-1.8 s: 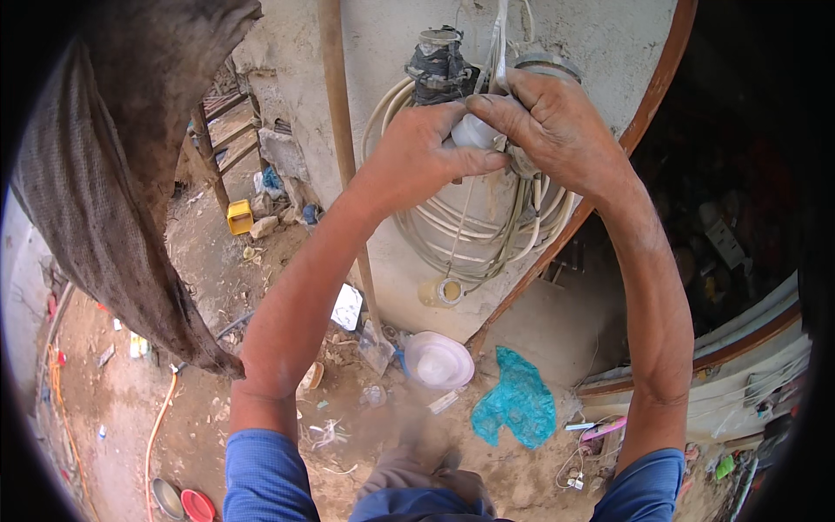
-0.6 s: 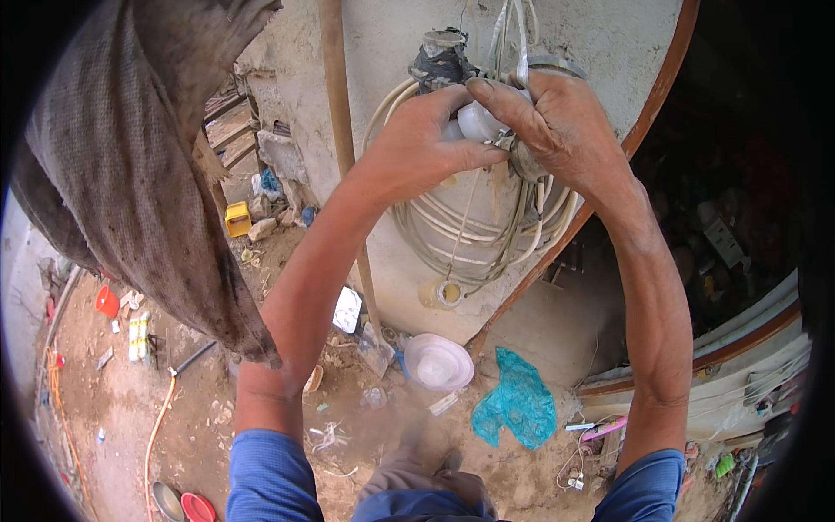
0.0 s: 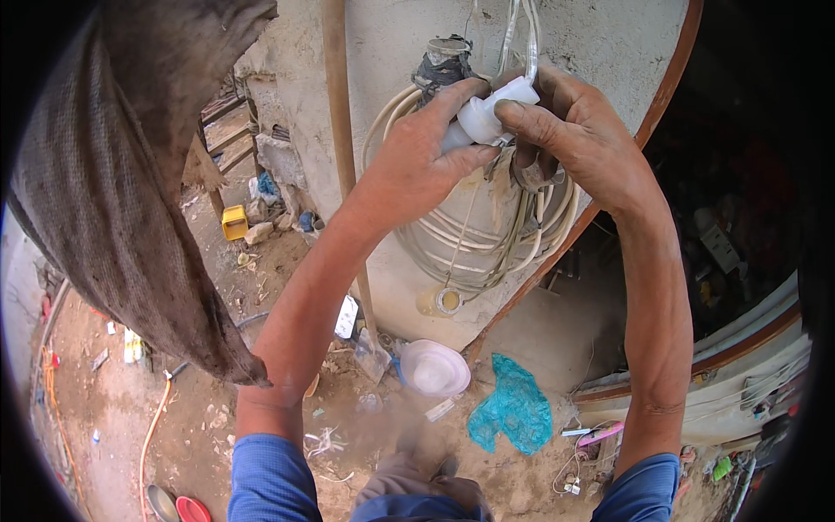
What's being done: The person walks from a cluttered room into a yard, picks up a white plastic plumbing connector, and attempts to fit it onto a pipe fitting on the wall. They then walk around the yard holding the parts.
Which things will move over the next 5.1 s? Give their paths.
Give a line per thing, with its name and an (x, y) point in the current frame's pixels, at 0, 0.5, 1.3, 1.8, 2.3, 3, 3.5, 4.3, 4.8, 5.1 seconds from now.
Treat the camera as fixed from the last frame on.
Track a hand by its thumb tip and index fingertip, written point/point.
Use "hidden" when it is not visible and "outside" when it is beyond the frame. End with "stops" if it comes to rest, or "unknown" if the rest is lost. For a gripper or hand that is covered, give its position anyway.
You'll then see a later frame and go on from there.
white plastic connector, threaded tube half: (514, 97) (510, 104) (480, 129) (488, 117) (501, 124) (499, 116) (500, 120) (496, 121) (473, 116) (473, 112)
white plastic connector, socket half: (474, 124) (473, 135) (466, 165) (473, 153) (480, 158) (476, 149) (482, 152) stops
knotted white string loop with cream plastic tap: (532, 37) (522, 37) (505, 52) (510, 50) (516, 60) (516, 56) (516, 55) (512, 55) (494, 55) (494, 59)
left hand: (497, 154)/(480, 87) (496, 167)/(483, 133) (473, 196)/(466, 177) (475, 184)/(471, 191) (478, 194)/(475, 185) (479, 186)/(475, 166) (481, 192)/(477, 189) (463, 148)/(455, 141) (509, 131)/(473, 120) (504, 129)/(481, 118)
right hand: (502, 115)/(508, 111) (508, 108)/(505, 113) (469, 170)/(460, 155) (477, 160)/(465, 149) (480, 172)/(474, 161) (475, 170)/(481, 155) (477, 164)/(477, 147) (462, 172)/(477, 147) (457, 171)/(488, 142) (458, 174)/(472, 159)

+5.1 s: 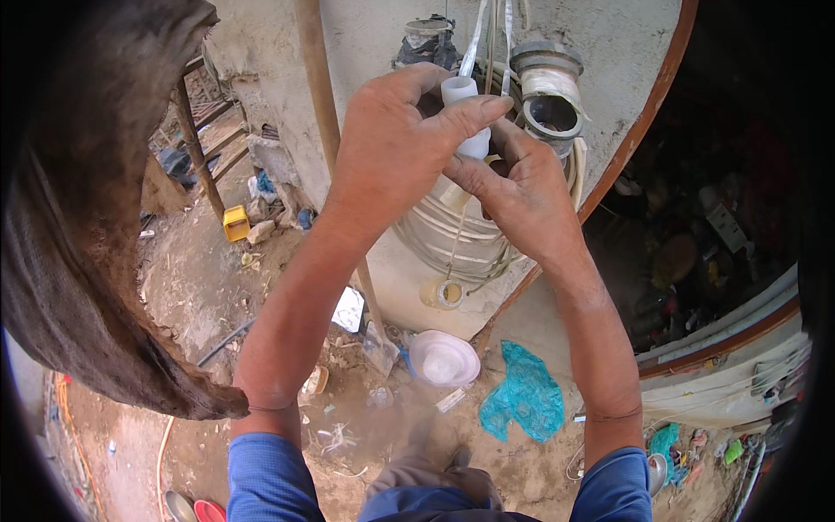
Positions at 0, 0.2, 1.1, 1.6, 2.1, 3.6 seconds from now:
white plastic connector, threaded tube half: (459, 97) (462, 95) (474, 96) (482, 99) (483, 92) (474, 90)
knotted white string loop with cream plastic tap: (478, 37) (481, 36) (488, 38) (494, 36) (497, 30) (487, 29)
left hand: (495, 113)/(469, 103) (490, 112)/(474, 105) (502, 116)/(488, 102) (507, 123)/(506, 107) (507, 114)/(504, 95) (497, 110)/(496, 95)
right hand: (447, 166)/(462, 148) (451, 165)/(459, 147) (452, 159)/(467, 135) (460, 166)/(460, 155) (454, 156)/(459, 156) (448, 153)/(465, 130)

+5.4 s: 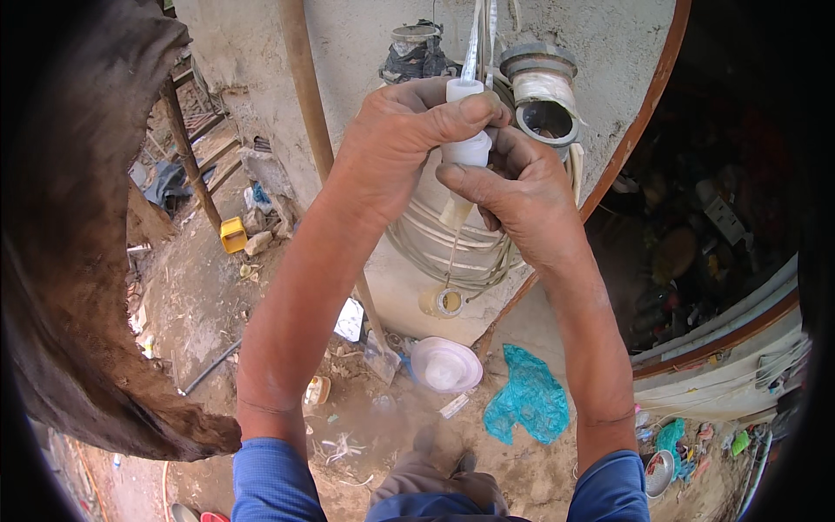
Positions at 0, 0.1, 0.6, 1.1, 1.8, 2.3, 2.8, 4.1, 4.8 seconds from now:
white plastic connector, threaded tube half: (465, 95) (459, 91) (459, 87) (442, 87) (439, 72) (443, 74) (439, 77) (433, 91) (438, 78)
white plastic connector, socket half: (466, 150) (461, 152) (461, 145) (459, 127) (458, 116) (457, 117) (453, 120) (448, 134) (453, 123)
knotted white string loop with cream plastic tap: (476, 37) (471, 37) (472, 31) (454, 20) (439, 9) (454, 6) (450, 9) (447, 16) (450, 5)
left hand: (480, 103)/(489, 109) (483, 105)/(487, 108) (478, 94)/(486, 102) (490, 151)/(472, 103) (485, 134)/(472, 79) (476, 132)/(472, 81) (465, 135)/(469, 86) (463, 148)/(461, 91) (466, 140)/(469, 84)
right hand: (446, 172)/(460, 161) (440, 174)/(462, 152) (438, 167)/(453, 150) (443, 167)/(464, 146) (451, 155)/(460, 143) (454, 163)/(457, 157) (457, 162)/(456, 158) (443, 168)/(444, 163) (452, 174)/(454, 160)

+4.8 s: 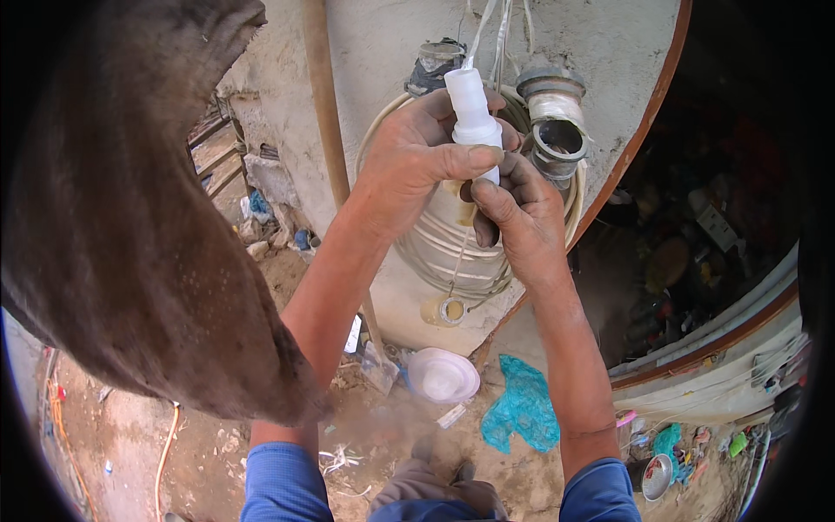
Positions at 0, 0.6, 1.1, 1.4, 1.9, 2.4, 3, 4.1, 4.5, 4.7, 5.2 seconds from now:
white plastic connector, threaded tube half: (467, 95) (470, 104) (476, 106) (470, 105) (472, 107) (480, 101) (480, 107) (458, 90) (462, 80) (456, 73) (451, 71)
white plastic connector, socket half: (479, 138) (477, 144) (483, 146) (482, 147) (480, 148) (486, 143) (486, 153) (486, 176) (492, 168) (494, 170) (482, 177)
knotted white string loop with cream plastic tap: (481, 29) (485, 33) (490, 37) (485, 40) (485, 40) (493, 36) (495, 41) (471, 28) stops
left hand: (495, 155)/(493, 103) (498, 162)/(486, 112) (502, 164)/(494, 114) (499, 161)/(491, 112) (497, 164)/(495, 120) (503, 161)/(497, 116) (502, 169)/(503, 130) (469, 109)/(480, 101) (469, 96)/(484, 98) (456, 81)/(478, 96) (422, 67)/(462, 87)
right hand: (477, 185)/(475, 172) (473, 186)/(476, 186) (482, 183)/(478, 180) (475, 185)/(478, 174) (477, 179)/(482, 173) (483, 180)/(477, 176) (510, 173)/(472, 188) (493, 196)/(476, 189) (498, 195)/(479, 176) (490, 196)/(483, 175) (475, 207)/(483, 182)

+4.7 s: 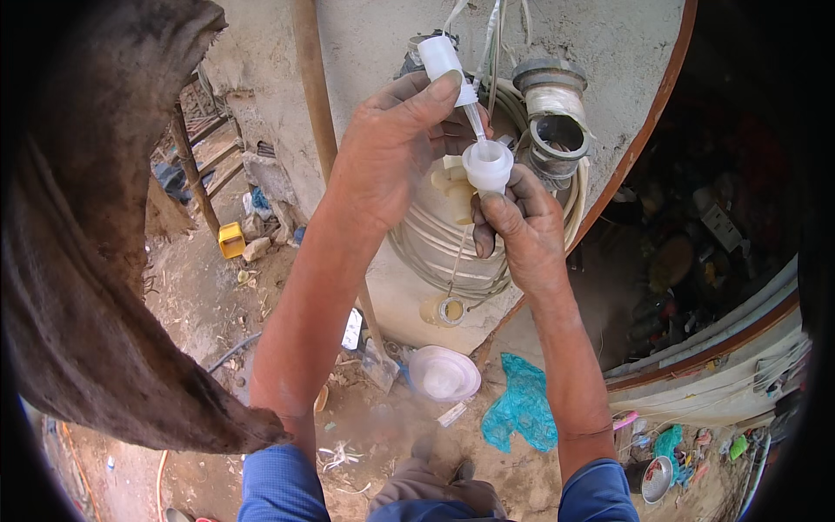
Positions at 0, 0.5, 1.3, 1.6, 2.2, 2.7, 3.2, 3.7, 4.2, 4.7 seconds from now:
white plastic connector, threaded tube half: (444, 65) (440, 64) (472, 67) (485, 83) (498, 91) (471, 66) (441, 8) outside outside outside
white plastic connector, socket half: (488, 168) (475, 176) (461, 190) (458, 208) (459, 208) (444, 206) (422, 181) (415, 155) stops
knotted white string loop with cream plastic tap: (458, 12) (462, 15) outside (500, 4) outside outside outside outside stops
left hand: (442, 74)/(469, 89) (408, 60)/(452, 80) (430, 61)/(488, 87) (447, 76)/(495, 103) (482, 87)/(498, 117) (456, 66)/(483, 94) (418, 13)/(464, 29) outside outside outside
right hand: (483, 196)/(477, 173) (467, 208)/(476, 181) (454, 228)/(464, 197) (458, 238)/(466, 206) (568, 130)/(565, 123) (563, 5)/(561, 7) outside outside outside outside

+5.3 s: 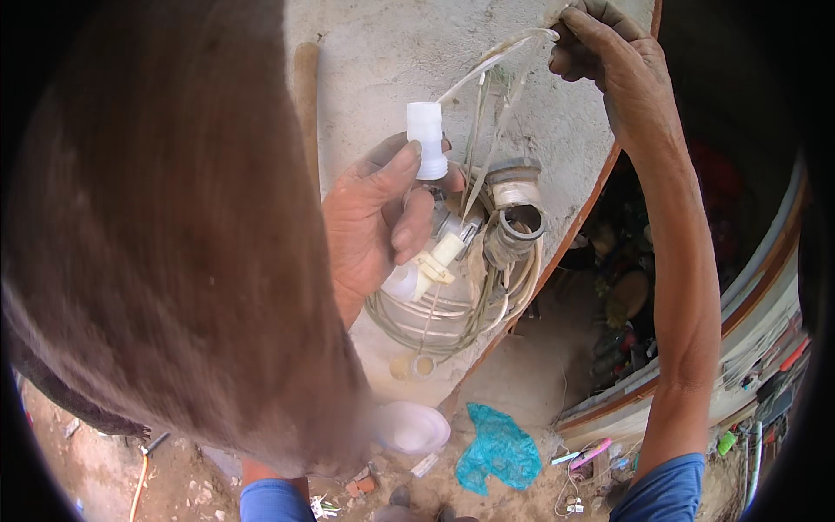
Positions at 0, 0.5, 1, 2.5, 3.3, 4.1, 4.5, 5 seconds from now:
white plastic connector, threaded tube half: (425, 138) (524, 369) (555, 462) (552, 459) (581, 455) (588, 449) (575, 434) (577, 433)
white plastic connector, socket half: (402, 281) (447, 447) hidden hidden hidden hidden (535, 496) (534, 501)
knotted white string loop with cream plastic tap: (524, 42) (632, 311) (594, 417) (577, 443) (589, 438) (605, 425) (582, 406) (589, 411)
left hand: (403, 140)/(443, 147) (514, 388)/(523, 350) (551, 473)/(556, 466) (558, 443)/(562, 457) (587, 441)/(594, 447) (590, 435)/(603, 435) (576, 418)/(592, 418) (580, 420)/(593, 422)
right hand: (571, 12)/(563, 20) (672, 286)/(656, 270) (603, 406)/(602, 403) (577, 449)/(570, 450) (566, 472)/(556, 471) (533, 492)/(550, 475) (525, 499)/(542, 486) (522, 504)/(545, 492)

